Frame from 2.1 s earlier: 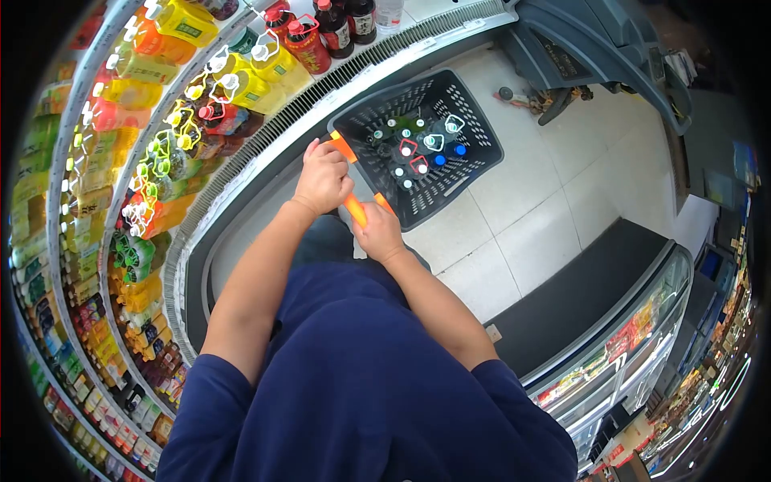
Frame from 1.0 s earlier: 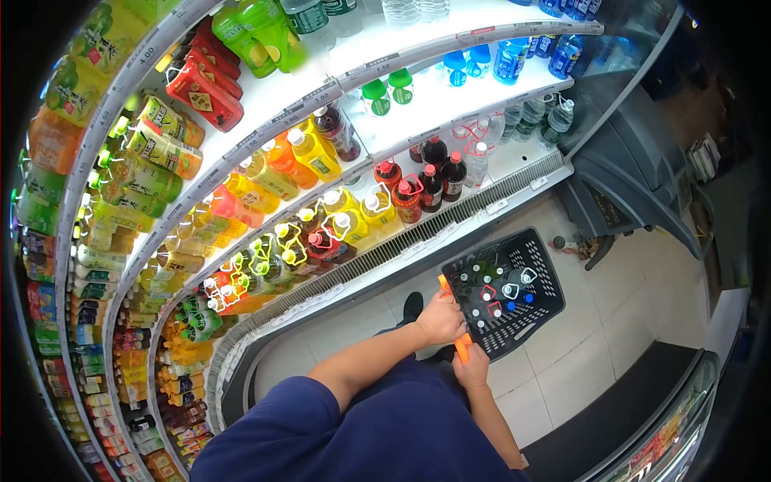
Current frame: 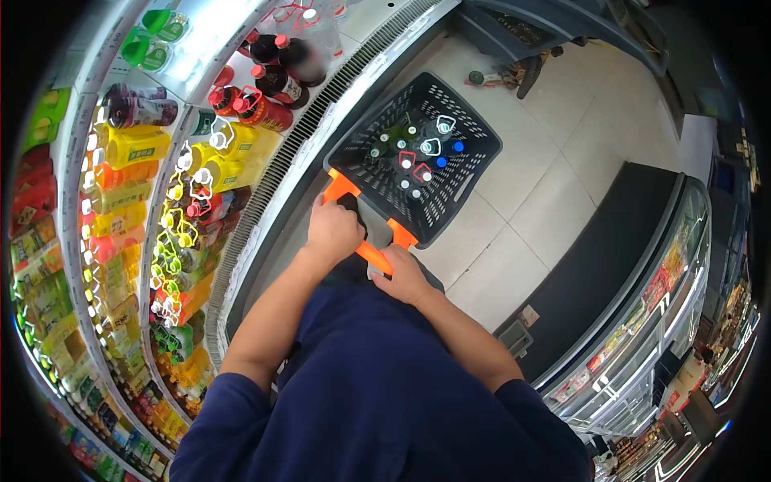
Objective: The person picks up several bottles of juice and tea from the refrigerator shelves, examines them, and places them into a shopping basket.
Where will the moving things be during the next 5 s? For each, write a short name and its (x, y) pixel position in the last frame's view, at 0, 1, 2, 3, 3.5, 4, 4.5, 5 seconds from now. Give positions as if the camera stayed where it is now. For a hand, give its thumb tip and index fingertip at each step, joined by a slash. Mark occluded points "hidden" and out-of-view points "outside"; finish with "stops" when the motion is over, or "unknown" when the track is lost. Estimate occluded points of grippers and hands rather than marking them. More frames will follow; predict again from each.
green drink bottle with white cap: (393, 133) (393, 133) (401, 141) (378, 167) (130, 182) hidden hidden hidden
left hand: (354, 227)/(345, 229) (387, 146)/(378, 141) (399, 152)/(400, 142) (371, 160)/(367, 142) (109, 208)/(126, 179) unknown
right hand: (373, 276)/(378, 254) (404, 202)/(406, 197) (411, 170)/(421, 145) (374, 200)/(394, 164) (124, 238)/(116, 180) unknown

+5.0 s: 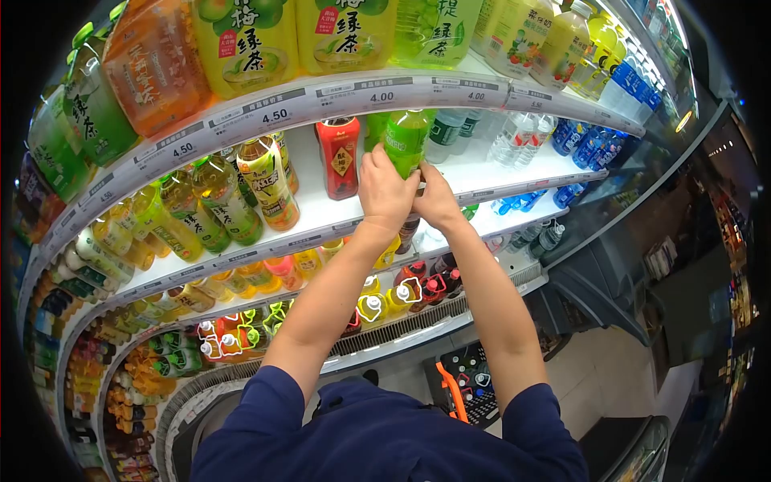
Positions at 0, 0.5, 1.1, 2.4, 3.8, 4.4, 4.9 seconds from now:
green drink bottle with white cap: hidden hidden hidden (482, 350) (513, 318) (454, 186) (441, 148)
left hand: (416, 173)/(381, 145) (398, 175)/(376, 151) (441, 269)/(440, 255) (464, 384)/(463, 382) (505, 342)/(491, 326) (445, 210)/(424, 197) (406, 172)/(372, 147)
right hand: (402, 191)/(406, 163) (398, 180)/(402, 157) (454, 291)/(456, 281) (473, 359)/(472, 358) (493, 358)/(506, 336) (445, 225)/(450, 202) (432, 182)/(443, 157)

